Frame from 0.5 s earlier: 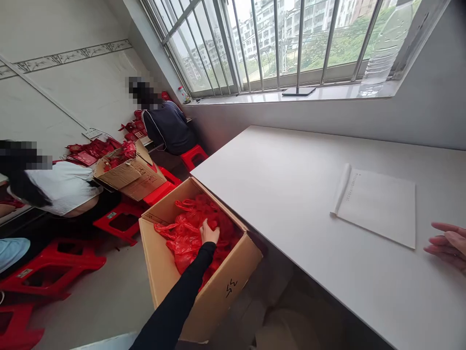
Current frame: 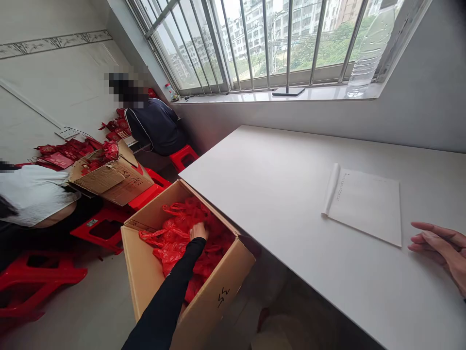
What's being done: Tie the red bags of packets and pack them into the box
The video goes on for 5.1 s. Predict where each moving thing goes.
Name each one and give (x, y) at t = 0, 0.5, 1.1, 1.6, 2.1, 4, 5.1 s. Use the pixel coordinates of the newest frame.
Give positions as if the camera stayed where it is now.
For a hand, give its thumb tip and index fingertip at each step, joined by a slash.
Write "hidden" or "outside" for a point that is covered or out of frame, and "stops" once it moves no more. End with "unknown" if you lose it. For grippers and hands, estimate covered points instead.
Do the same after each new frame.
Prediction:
red plastic bag of packets: (198, 222) (211, 197) (276, 225) (298, 248) (274, 241) (402, 284) (409, 286)
left hand: (209, 223)/(205, 222) (203, 197)/(201, 191) (282, 242)/(289, 236) (245, 242)/(249, 237) (246, 243)/(246, 235) (203, 225)/(201, 224) (360, 234)/(364, 238)

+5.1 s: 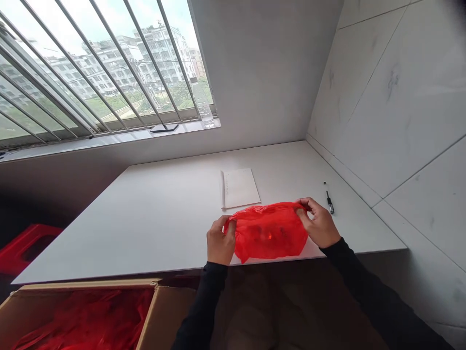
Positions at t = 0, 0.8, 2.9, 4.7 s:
red plastic bag of packets: (268, 232) (269, 225) (252, 241) (269, 238)
left hand: (234, 220)/(239, 221) (240, 200)/(229, 203) (204, 235)/(220, 231) (281, 216)/(280, 190)
right hand: (295, 209)/(294, 208) (293, 190)/(289, 195) (266, 237)/(261, 233) (266, 199)/(257, 183)

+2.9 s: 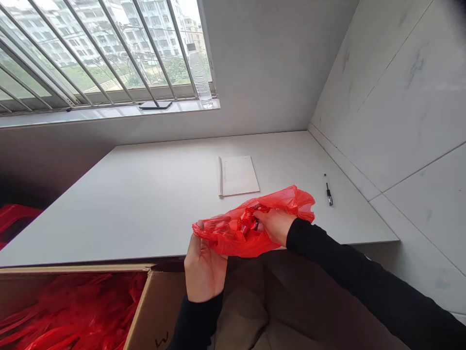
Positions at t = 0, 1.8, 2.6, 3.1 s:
red plastic bag of packets: (249, 228) (275, 226) (254, 228) (252, 231)
left hand: (200, 222)/(218, 218) (295, 203)/(298, 172) (261, 209)/(279, 191) (238, 201)/(258, 182)
right hand: (264, 225)/(258, 222) (282, 182)/(270, 163) (272, 170)/(252, 173) (251, 190)/(248, 191)

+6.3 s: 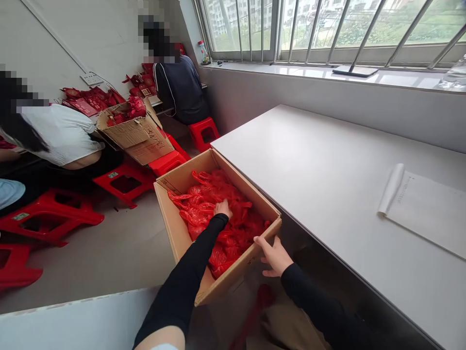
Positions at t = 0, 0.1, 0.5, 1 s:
left hand: (236, 204)/(230, 200) (240, 201)/(236, 198) (238, 206)/(235, 203) (212, 208)/(209, 203)

